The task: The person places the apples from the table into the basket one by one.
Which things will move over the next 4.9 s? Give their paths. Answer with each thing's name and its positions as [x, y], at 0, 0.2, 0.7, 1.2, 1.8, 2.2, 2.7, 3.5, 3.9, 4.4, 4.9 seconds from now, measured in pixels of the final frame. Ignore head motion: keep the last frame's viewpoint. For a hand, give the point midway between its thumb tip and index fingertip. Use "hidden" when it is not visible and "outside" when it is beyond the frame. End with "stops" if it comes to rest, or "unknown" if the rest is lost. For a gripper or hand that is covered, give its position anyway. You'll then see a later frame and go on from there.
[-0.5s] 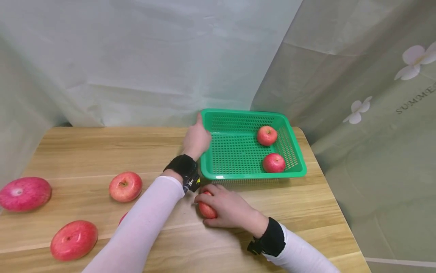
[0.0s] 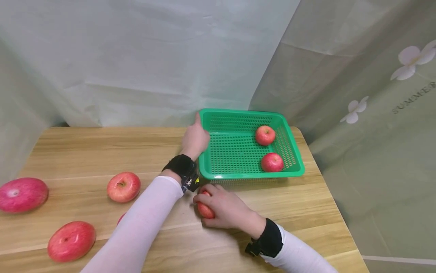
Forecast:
red-orange apple: [207, 206] [207, 205] [210, 207] [220, 207] [246, 199] [255, 195] [262, 188] [263, 145] [259, 147] [256, 148] [255, 149]
right hand: [191, 212] [190, 213] [193, 214] [203, 214] [229, 202] [237, 198] [244, 190] [251, 144] [246, 147] [244, 147] [242, 148]

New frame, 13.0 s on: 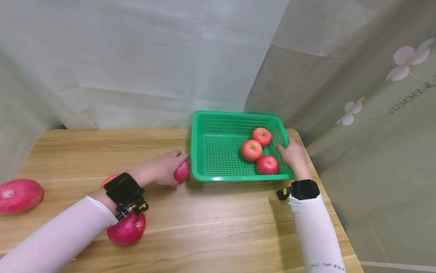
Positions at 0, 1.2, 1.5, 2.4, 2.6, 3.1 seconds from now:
dark red apple: [180, 171] [178, 170] [174, 167] [192, 139] [206, 135] [222, 136]
left hand: [176, 171] [174, 172] [172, 169] [190, 137] [203, 137] [218, 138]

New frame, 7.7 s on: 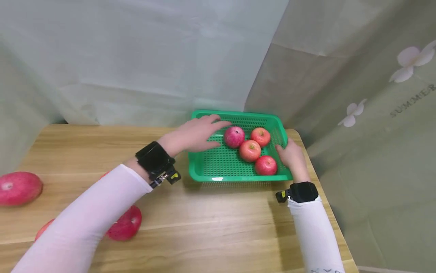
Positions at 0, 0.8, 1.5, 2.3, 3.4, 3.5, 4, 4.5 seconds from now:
dark red apple: [123, 223] [123, 223] [123, 223] [124, 225] [133, 210] [135, 204] [152, 186] [166, 177]

